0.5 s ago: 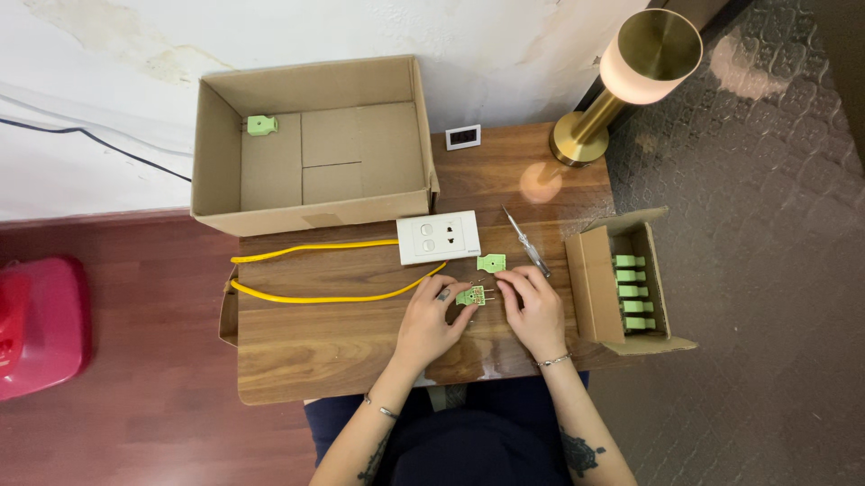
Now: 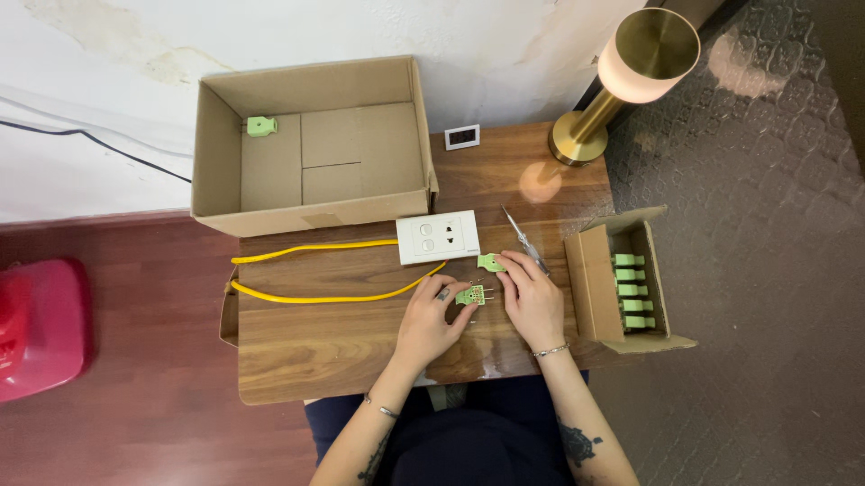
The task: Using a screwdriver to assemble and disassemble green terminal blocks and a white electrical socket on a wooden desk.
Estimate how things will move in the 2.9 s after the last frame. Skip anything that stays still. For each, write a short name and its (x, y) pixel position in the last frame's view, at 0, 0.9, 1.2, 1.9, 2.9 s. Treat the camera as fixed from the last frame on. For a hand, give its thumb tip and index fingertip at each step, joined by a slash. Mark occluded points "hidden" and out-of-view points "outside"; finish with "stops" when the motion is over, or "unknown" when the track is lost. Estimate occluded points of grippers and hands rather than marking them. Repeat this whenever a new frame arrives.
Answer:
green plug cover: (491, 262) (498, 268) (497, 270) (470, 294) (472, 298)
right hand: (496, 272)/(492, 260) (494, 278)/(503, 258) (492, 280)/(499, 260) (471, 303)/(471, 284) (471, 306)/(469, 286)

